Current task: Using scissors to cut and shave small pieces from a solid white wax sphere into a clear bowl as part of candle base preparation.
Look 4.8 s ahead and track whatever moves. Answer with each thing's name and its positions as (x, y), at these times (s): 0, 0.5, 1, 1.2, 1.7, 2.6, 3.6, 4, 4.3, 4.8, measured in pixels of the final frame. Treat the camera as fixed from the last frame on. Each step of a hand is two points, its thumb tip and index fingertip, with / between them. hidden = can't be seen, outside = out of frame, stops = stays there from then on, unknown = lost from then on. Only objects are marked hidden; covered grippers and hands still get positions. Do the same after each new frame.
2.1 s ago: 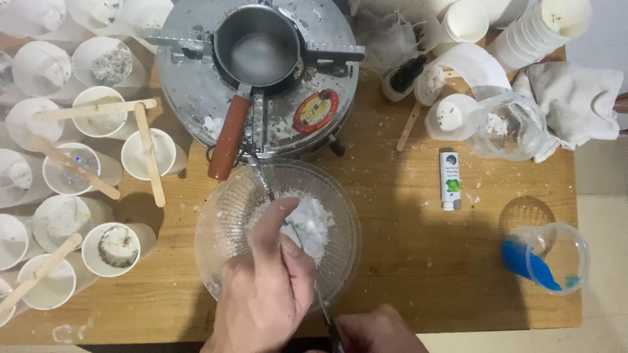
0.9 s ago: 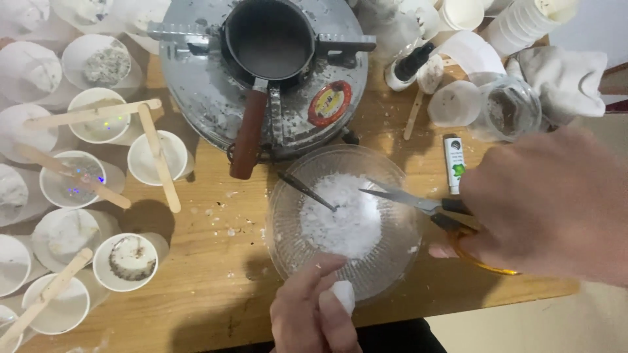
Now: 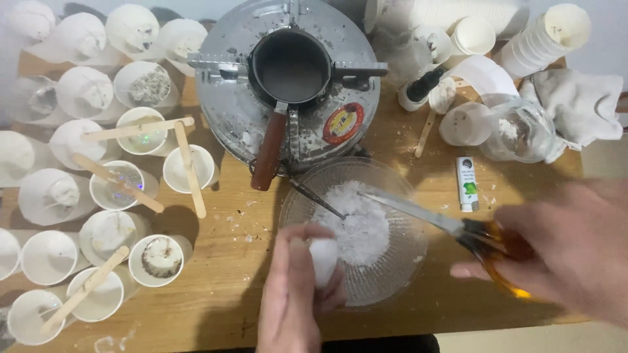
orange-handled scissors: (463, 230) (462, 277) (416, 264) (406, 268) (405, 284) (400, 286) (392, 291) (387, 289) (386, 300) (388, 288)
white wax ball: (323, 259) (353, 236) (360, 243) (375, 244) (372, 242) (375, 247) (358, 246) (370, 254) (361, 253) (354, 244)
clear bowl of wax shavings: (353, 231) (353, 231) (353, 231) (353, 231) (353, 231) (353, 231) (353, 231) (346, 234) (341, 236) (341, 236)
left hand: (291, 244)/(328, 242) (371, 251)/(363, 213) (369, 256)/(351, 237) (368, 251)/(369, 226) (374, 257)/(366, 225) (368, 268)/(361, 232) (359, 256)/(352, 231) (365, 272)/(359, 238) (357, 274)/(354, 238) (350, 260)/(343, 229)
right hand: (462, 268)/(538, 257) (430, 308)/(475, 302) (403, 304)/(438, 261) (395, 319)/(429, 277) (397, 317)/(439, 311) (387, 345)/(421, 308) (375, 324)/(421, 328) (373, 347)/(401, 314) (368, 340)/(410, 328) (366, 336)/(413, 323)

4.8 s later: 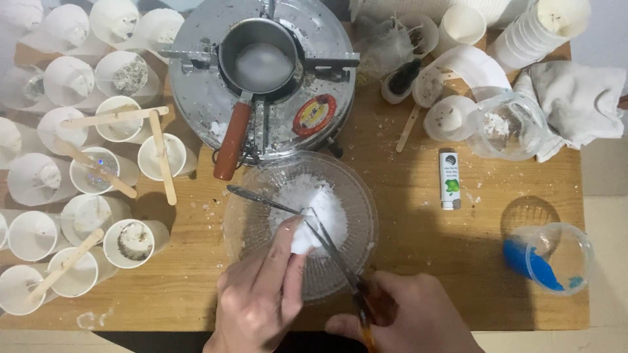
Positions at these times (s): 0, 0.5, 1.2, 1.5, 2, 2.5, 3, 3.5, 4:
orange-handled scissors: (355, 282) (350, 289) (351, 283) (348, 287) (356, 283) (351, 290) (372, 279) (381, 264) (376, 220)
white wax ball: (305, 236) (305, 243) (304, 241) (304, 245) (295, 234) (304, 248) (278, 239) (240, 227) (246, 208)
left hand: (300, 252)/(294, 220) (298, 261)/(294, 227) (303, 255)/(295, 221) (293, 262)/(289, 225) (290, 251)/(281, 221) (292, 267)/(287, 225) (289, 256)/(269, 223) (224, 232)/(257, 217) (235, 217)/(253, 162)
right hand: (328, 328)/(377, 319) (327, 332)/(374, 319) (320, 334)/(369, 317) (322, 337)/(372, 324) (327, 327)/(381, 320) (325, 335)/(376, 330) (346, 309)/(394, 308) (402, 281)/(415, 291) (352, 237)/(376, 255)

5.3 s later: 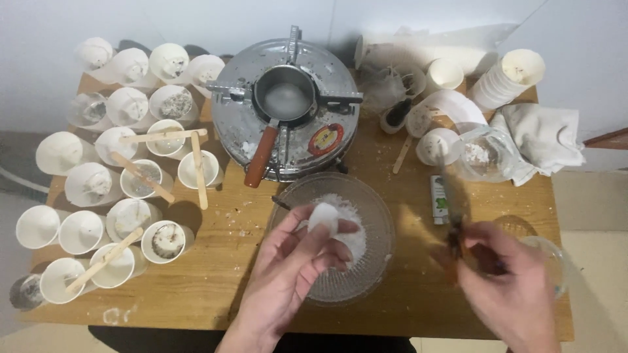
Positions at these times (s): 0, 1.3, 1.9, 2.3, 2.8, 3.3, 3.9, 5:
orange-handled scissors: (455, 233) (417, 174) (396, 188) (391, 198) (402, 194) (417, 190) (413, 202) (389, 202)
white wax ball: (323, 220) (352, 172) (343, 180) (337, 182) (333, 180) (336, 182) (335, 203) (341, 190)
left hand: (324, 229)/(332, 212) (362, 191)/(361, 165) (346, 193)/(348, 166) (341, 194)/(347, 173) (337, 193)/(350, 172) (336, 197)/(347, 177) (331, 215)/(348, 196) (339, 208)/(343, 179)
right hand: (436, 260)/(449, 244) (414, 184)/(418, 159) (387, 202)/(418, 178) (384, 195)/(414, 185) (433, 189)/(434, 189) (428, 175)/(448, 181) (413, 185)/(443, 184) (370, 216)/(414, 198)

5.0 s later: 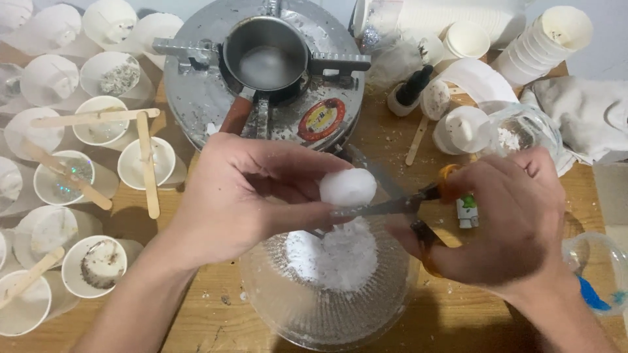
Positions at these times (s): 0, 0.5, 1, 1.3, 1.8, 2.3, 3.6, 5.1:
orange-handled scissors: (412, 204) (419, 197) (426, 201) (410, 205) (425, 212) (431, 208) (426, 212) (425, 211)
white wax ball: (348, 188) (334, 176) (334, 175) (344, 189) (351, 195) (364, 179) (357, 196) (357, 196)
left hand: (346, 217)/(350, 171) (338, 204)/(339, 163) (338, 208)/(336, 154) (348, 217)/(355, 177) (353, 225)/(336, 183) (367, 212)/(361, 164) (364, 226)/(358, 185) (361, 225)/(357, 185)
right hand: (386, 225)/(448, 197) (433, 189)/(457, 202) (416, 195)/(460, 193) (389, 219)/(443, 202) (403, 234)/(448, 210) (405, 234)/(467, 202) (402, 222)/(470, 223) (409, 219)/(479, 231)

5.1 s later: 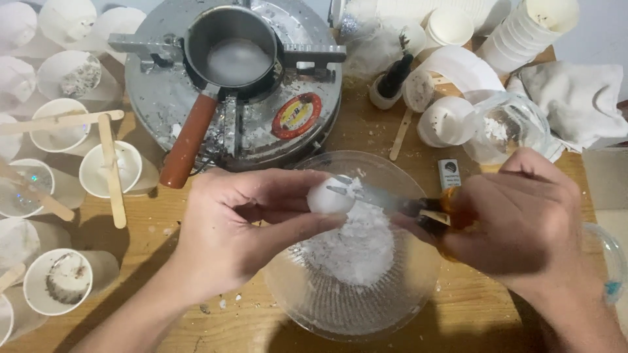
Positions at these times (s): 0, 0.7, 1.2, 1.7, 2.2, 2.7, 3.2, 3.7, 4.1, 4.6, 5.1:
orange-handled scissors: (410, 208) (415, 210) (412, 213) (427, 212) (416, 220) (422, 216) (419, 211) (415, 211) (417, 216) stops
white wax ball: (332, 196) (327, 196) (329, 201) (330, 203) (339, 211) (336, 209) (334, 207) (332, 208) (332, 205) (330, 203) (336, 209)
left hand: (337, 228)/(332, 185) (334, 226)/(332, 187) (334, 231)/(335, 189) (329, 236)/(332, 190) (340, 241)/(339, 201) (341, 237)/(341, 197) (340, 237)/(342, 195) (338, 237)/(340, 198) (337, 237)/(334, 194) (335, 235)/(336, 193) (338, 238)/(343, 199)
right hand: (393, 217)/(467, 227) (391, 219)/(477, 229) (386, 227)/(471, 224) (413, 209)/(487, 220) (391, 240)/(468, 226) (394, 239)/(471, 218) (393, 234)/(474, 220) (396, 224)/(469, 223) (393, 225)/(485, 241) (392, 232)/(480, 231) (385, 240)/(465, 224)

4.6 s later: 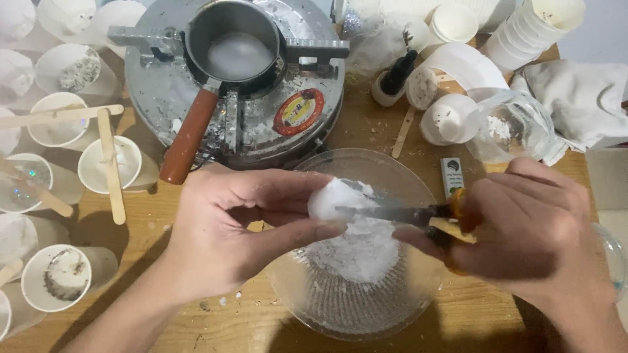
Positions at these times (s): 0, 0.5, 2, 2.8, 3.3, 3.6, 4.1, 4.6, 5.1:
orange-handled scissors: (420, 216) (416, 217) (424, 213) (421, 216) (439, 211) (433, 221) (434, 227) (434, 229) (436, 232)
white wax ball: (333, 202) (338, 208) (335, 202) (327, 191) (331, 189) (349, 208) (353, 222) (358, 227) (347, 223)
left hand: (338, 234)/(339, 191) (341, 237)/(345, 198) (335, 217)/(315, 193) (329, 210)/(307, 182) (327, 212)/(319, 176) (349, 243)/(345, 190) (348, 244)/(347, 212) (351, 256)/(351, 211) (352, 245)/(349, 210)
right hand: (394, 231)/(484, 231) (387, 239)/(469, 224) (409, 232)/(492, 237) (407, 244)/(487, 239) (421, 237)/(498, 229) (416, 244)/(495, 234) (418, 244)/(489, 221) (408, 245)/(501, 226) (449, 213)/(517, 253)

